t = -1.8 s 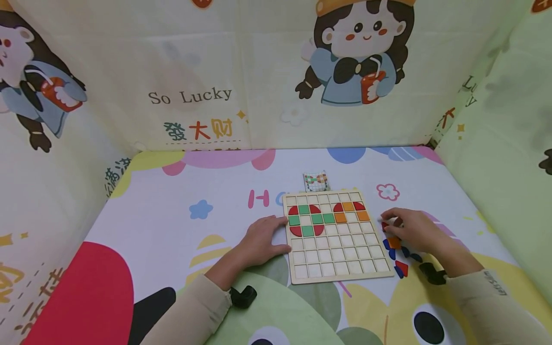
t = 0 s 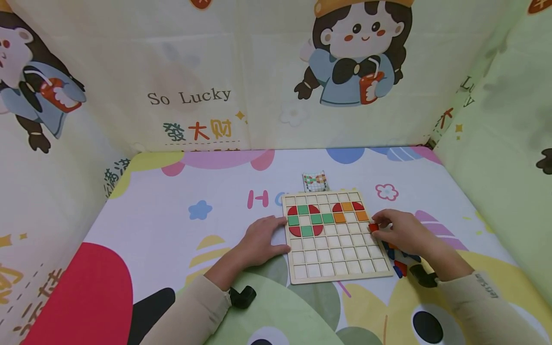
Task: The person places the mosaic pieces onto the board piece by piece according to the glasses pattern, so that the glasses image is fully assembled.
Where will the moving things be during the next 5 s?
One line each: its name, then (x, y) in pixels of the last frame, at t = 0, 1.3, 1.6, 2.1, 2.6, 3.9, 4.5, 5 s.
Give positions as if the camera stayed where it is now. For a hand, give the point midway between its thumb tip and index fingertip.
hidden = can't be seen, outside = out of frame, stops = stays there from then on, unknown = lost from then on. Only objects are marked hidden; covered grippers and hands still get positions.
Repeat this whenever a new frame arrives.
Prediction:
right hand: (373, 231) (367, 227) (366, 227) (365, 228) (365, 228) (402, 243) (402, 255) (400, 253)

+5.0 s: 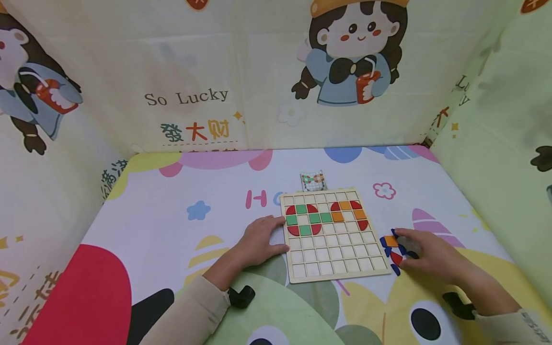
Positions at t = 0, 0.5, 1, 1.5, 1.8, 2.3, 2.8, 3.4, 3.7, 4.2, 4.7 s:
red quarter-circle piece: (396, 257) (393, 249) (391, 246) (391, 243) (389, 239) (366, 231) (355, 229) (348, 227) (346, 226) (343, 227) (342, 226)
orange square piece: (391, 241) (389, 237) (385, 230) stops
right hand: (398, 251) (397, 254) (391, 250) (391, 247) (387, 242) (367, 235) (354, 232) (349, 229) (347, 229) stops

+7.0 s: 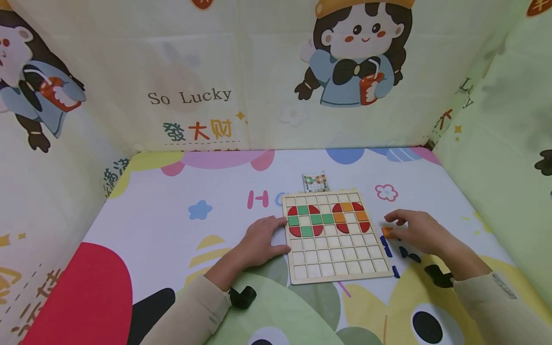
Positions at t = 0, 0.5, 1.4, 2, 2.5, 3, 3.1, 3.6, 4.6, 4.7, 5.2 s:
orange square piece: (388, 232) (387, 232) (380, 226) (364, 225) (356, 227) stops
right hand: (388, 230) (391, 236) (384, 228) (367, 226) (360, 228) (355, 228) (355, 228) (353, 229) (367, 226) (372, 227) (396, 238)

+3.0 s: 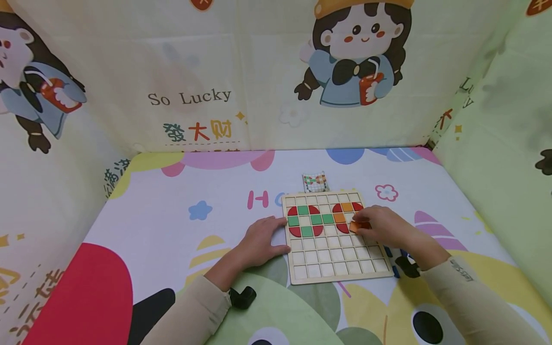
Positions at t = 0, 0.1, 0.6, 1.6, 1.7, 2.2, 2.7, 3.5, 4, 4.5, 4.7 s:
blue semicircle piece: hidden hidden hidden hidden hidden (398, 234) (397, 232) (390, 231) (378, 234) (372, 237) (371, 237)
right hand: (355, 228) (355, 228) (353, 230) (367, 226) (372, 227) (396, 238) (399, 237) (391, 236) (378, 238) (372, 242) (371, 242)

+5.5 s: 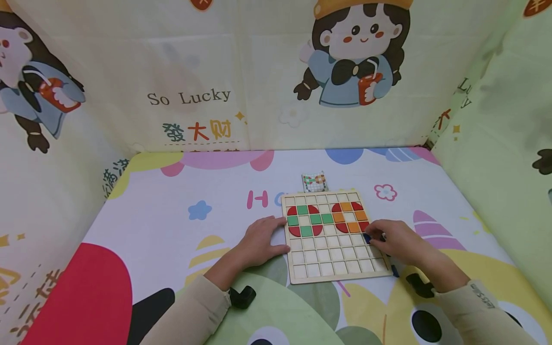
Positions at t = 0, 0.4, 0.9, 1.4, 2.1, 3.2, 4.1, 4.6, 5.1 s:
blue semicircle piece: (402, 251) (402, 251) (402, 251) (402, 251) (402, 251) (401, 248) (383, 245) (375, 248) (373, 249)
right hand: (368, 242) (367, 242) (366, 241) (371, 237) (394, 241) (402, 253) (382, 251) (375, 254) (373, 255)

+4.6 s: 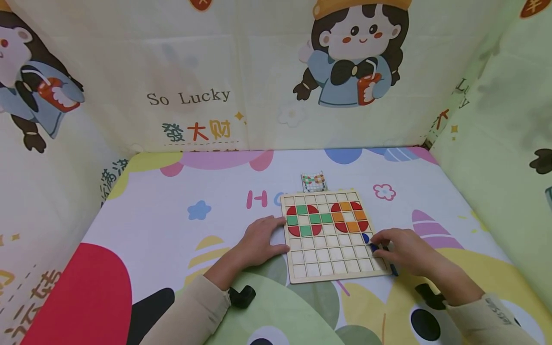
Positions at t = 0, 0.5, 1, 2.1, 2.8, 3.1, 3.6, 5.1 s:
blue semicircle piece: hidden hidden hidden hidden (409, 253) (402, 254) (400, 250) (379, 253)
right hand: (374, 254) (373, 254) (373, 254) (391, 244) (411, 253) (407, 252) (402, 254) (377, 259)

